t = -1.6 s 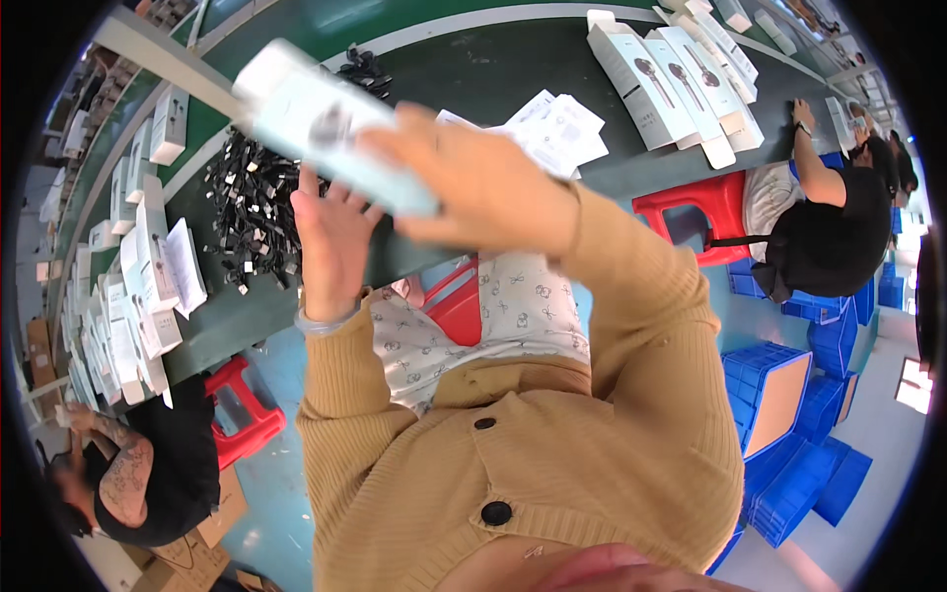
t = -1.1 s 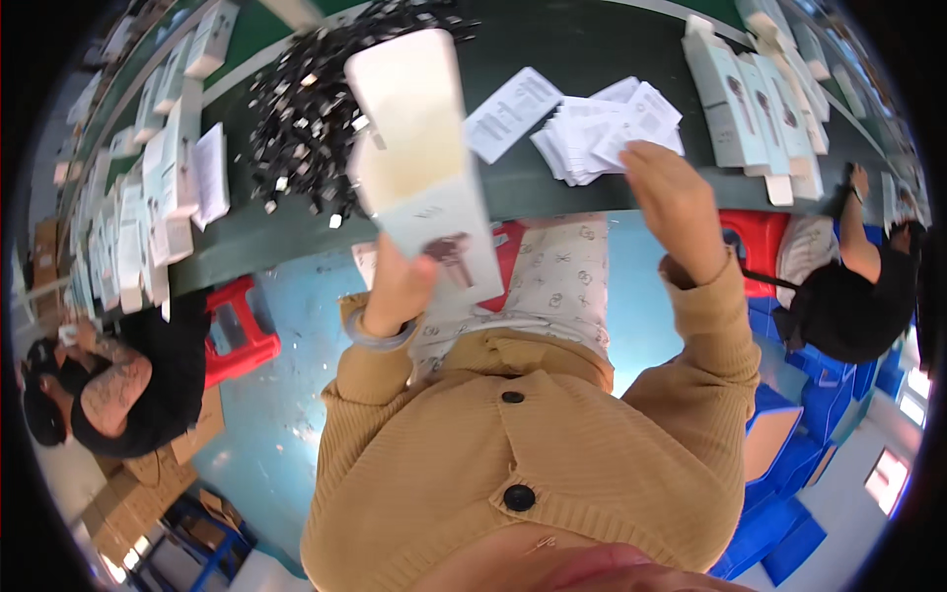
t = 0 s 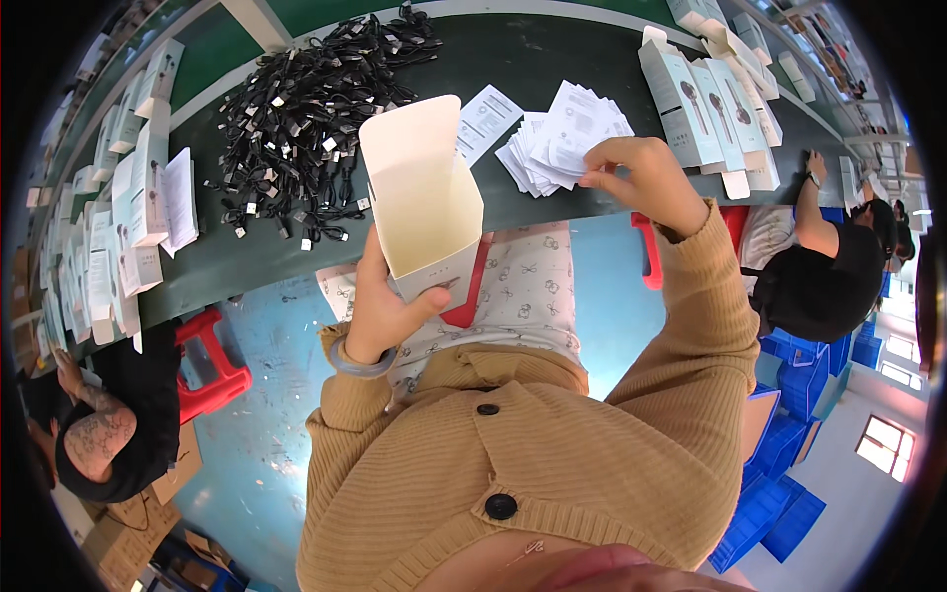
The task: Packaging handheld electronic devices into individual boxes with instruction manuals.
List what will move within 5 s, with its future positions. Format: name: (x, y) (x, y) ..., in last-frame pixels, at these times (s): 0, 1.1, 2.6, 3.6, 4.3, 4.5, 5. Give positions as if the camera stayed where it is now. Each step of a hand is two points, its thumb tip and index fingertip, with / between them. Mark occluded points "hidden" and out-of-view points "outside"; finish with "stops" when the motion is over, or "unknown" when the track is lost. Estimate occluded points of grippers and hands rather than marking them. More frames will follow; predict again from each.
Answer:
pale blue and white product box: (425, 215) (438, 228) (668, 90) (685, 111) stops
pale blue and white product box: (149, 181) (149, 181) (149, 181) (151, 164) (291, 261) (400, 318) (374, 298)
white instruction leaflet: (580, 126) (454, 211) hidden hidden hidden hidden hidden
white instruction leaflet: hidden hidden (404, 97) (370, 105) (374, 125) (414, 238) (416, 218)
white instruction leaflet: hidden hidden hidden hidden (407, 100) (396, 44) (396, 44)
left hand: (451, 294)/(412, 214) (460, 328)/(407, 219) (542, 218)/(497, 117) (169, 175)/(138, 176) (290, 299)/(296, 249) (405, 341)/(397, 260) (406, 351)/(378, 267)
right hand: (588, 177)/(596, 169) (457, 190)/(440, 152) (658, 128)/(694, 60) (414, 151)/(398, 106) (492, 94)/(489, 84) (524, 185)/(531, 182) (567, 179)/(546, 161)

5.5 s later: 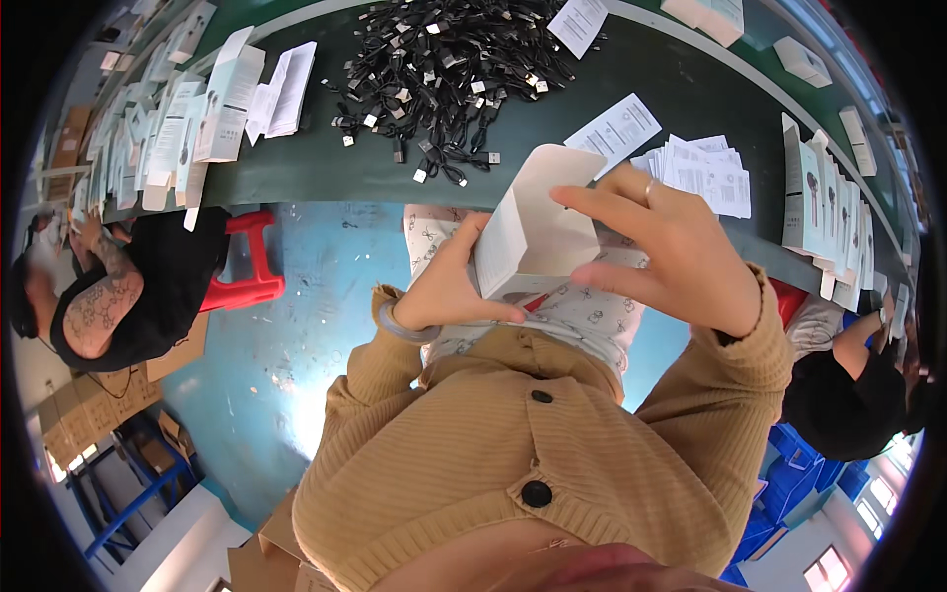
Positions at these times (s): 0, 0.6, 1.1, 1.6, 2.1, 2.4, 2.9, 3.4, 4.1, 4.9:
pale blue and white product box: (533, 229) (491, 219) (535, 224) (776, 179) (798, 167) (795, 167) (795, 167) (795, 167) (795, 167) hidden
pale blue and white product box: (229, 101) (229, 101) (229, 101) (229, 101) (229, 101) (236, 83) (230, 109) (550, 201) (496, 223) (789, 184)
white instruction leaflet: (579, 22) (579, 22) (579, 22) (579, 22) (579, 22) (584, 7) (635, 6) (654, 206) hidden hidden
bundled black USB cable: hidden (578, 97) (560, 255) hidden hidden hidden hidden hidden hidden hidden
bundled black USB cable: hidden hidden (601, 136) (601, 136) (601, 136) (601, 136) (601, 136) (606, 118) (613, 90) hidden
left hand: (520, 322)/(504, 220) (507, 309)/(475, 210) (536, 319)/(509, 205) (567, 272)/(545, 127) (245, 103)/(193, 103) (255, 90)/(216, 88) (224, 115)/(224, 90) (515, 301)/(521, 184) (495, 307)/(484, 209) (487, 205)/(465, 121)
right hand: (600, 248)/(584, 195) (593, 82)/(606, 79) (612, 293)/(611, 239) (744, 241)/(804, 174) (725, 116)/(742, 82) (580, 65)/(573, 21) (700, 25)/(692, 10) (712, 177)/(691, 154) (626, 108)/(620, 92) (789, 188)/(812, 167)

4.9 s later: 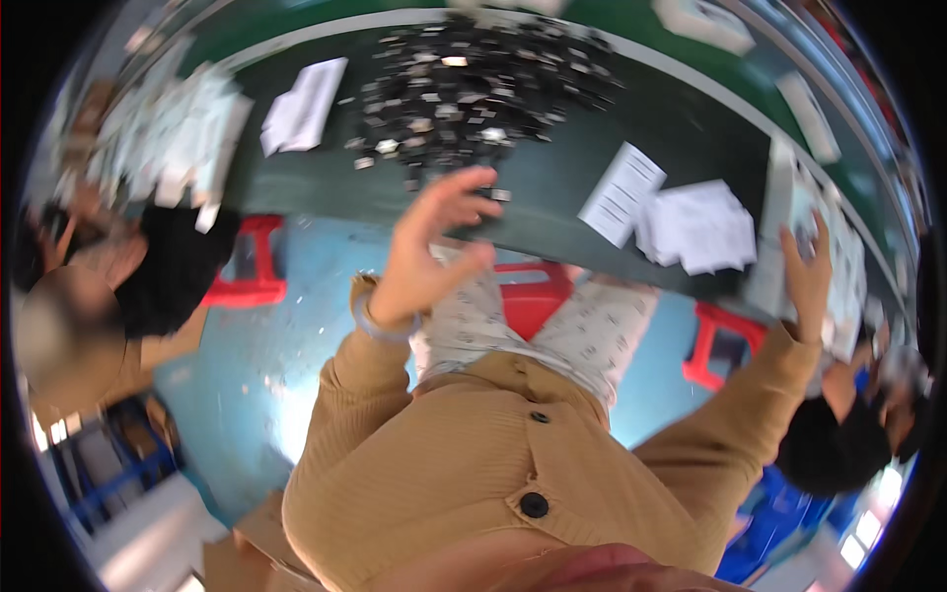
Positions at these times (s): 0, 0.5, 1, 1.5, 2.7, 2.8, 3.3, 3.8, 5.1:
pale blue and white product box: (222, 144) (216, 140) (366, 288) (428, 340) (510, 317) (513, 316) (485, 290) (517, 279) (802, 249)
white instruction leaflet: (621, 194) (621, 194) (578, 223) (522, 383) (574, 314) (532, 326) hidden hidden hidden
bundled black USB cable: hidden hidden hidden hidden hidden hidden (536, 126) (607, 202) hidden
left hand: (486, 247)/(470, 164) (232, 151)/(198, 148) (337, 281)/(289, 235) (376, 333)/(395, 305) (481, 376)/(479, 317) (485, 377)/(483, 318) (477, 356)/(469, 291) (496, 348)/(486, 277) (224, 146)/(183, 145)
right hand: (784, 233)/(809, 211) (738, 220)/(757, 190) (580, 292)/(581, 263) (507, 333)/(508, 348) (619, 303)/(601, 290) (576, 312)/(559, 292) (548, 137)/(556, 134) (631, 215)/(632, 202) (728, 254)/(751, 219)

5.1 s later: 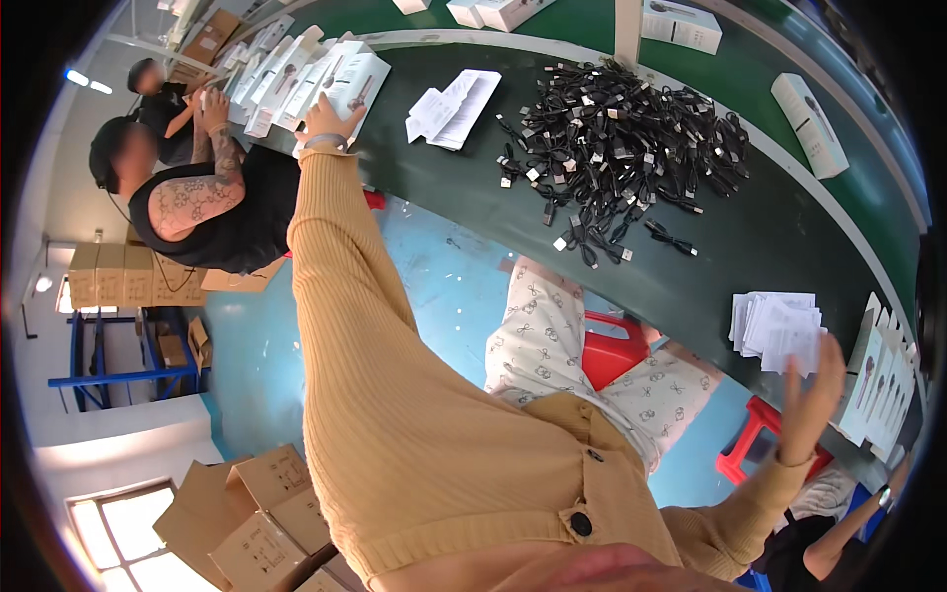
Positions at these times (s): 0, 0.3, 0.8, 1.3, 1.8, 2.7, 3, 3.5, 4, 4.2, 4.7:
pale blue and white product box: (351, 92) (358, 88) (539, 261) (638, 357) (633, 309) (602, 318) (604, 318) (810, 355) (864, 370) (866, 368) (857, 371)
pale blue and white product box: hidden hidden hidden hidden hidden hidden hidden hidden (313, 66) (318, 66) (384, 135)
white instruction leaflet: (792, 340) (792, 340) (802, 335) (737, 360) (649, 384) (591, 338) hidden hidden hidden hidden hidden
bundled black USB cable: (670, 238) (670, 238) (670, 238) (670, 238) (670, 238) (670, 238) (651, 342) hidden hidden hidden hidden
left hand: (365, 110)/(323, 94) (367, 115)/(323, 100) (480, 310)/(483, 231) (618, 362)/(669, 322) (620, 386)/(634, 312) (593, 387)/(597, 304) (594, 379)/(595, 291) (629, 362)/(635, 208) (364, 97)/(329, 75) (358, 106)/(328, 82) (372, 182)/(358, 131)
right hand: (800, 362)/(827, 335) (760, 356)/(772, 337) (779, 367)/(783, 361) (645, 409)/(646, 403) (712, 396)/(711, 387) (693, 249)/(697, 231) (688, 347)/(680, 323) (785, 398)/(847, 358) (866, 377)/(888, 371) (865, 361)/(884, 354) (757, 380)/(788, 332)

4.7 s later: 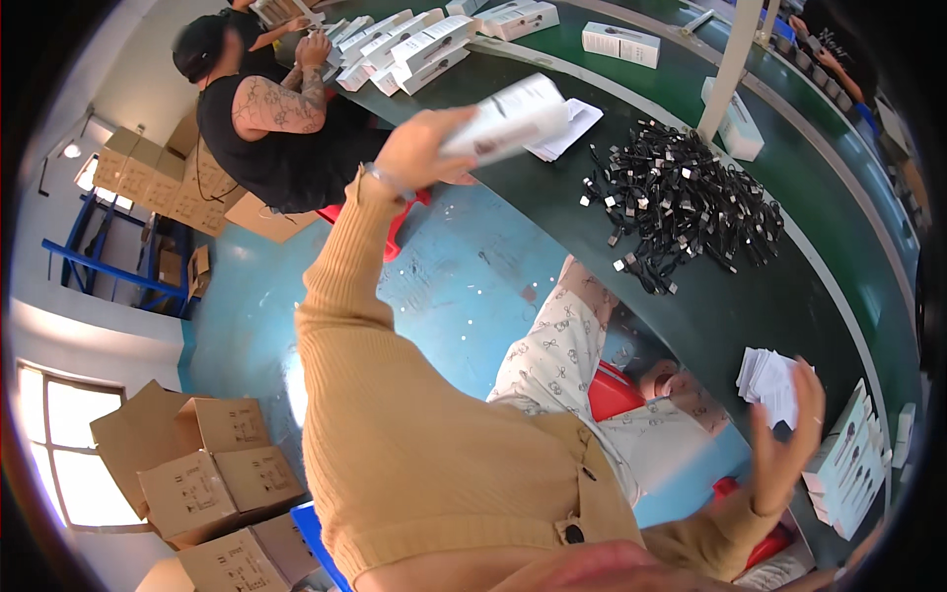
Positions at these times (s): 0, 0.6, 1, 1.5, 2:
pale blue and white product box: (500, 124) (559, 280) (581, 320) (626, 330) (620, 314)
white instruction leaflet: (778, 391) (778, 391) (778, 391) (784, 385) (813, 376)
left hand: (473, 160)/(478, 112) (549, 351)/(543, 259) (585, 380)/(587, 322) (614, 395)/(624, 328) (611, 376)/(615, 318)
right hand: (761, 409)/(793, 366) (575, 361)/(611, 294) (751, 391)/(783, 375) (770, 411)/(773, 406) (828, 412)/(837, 403)

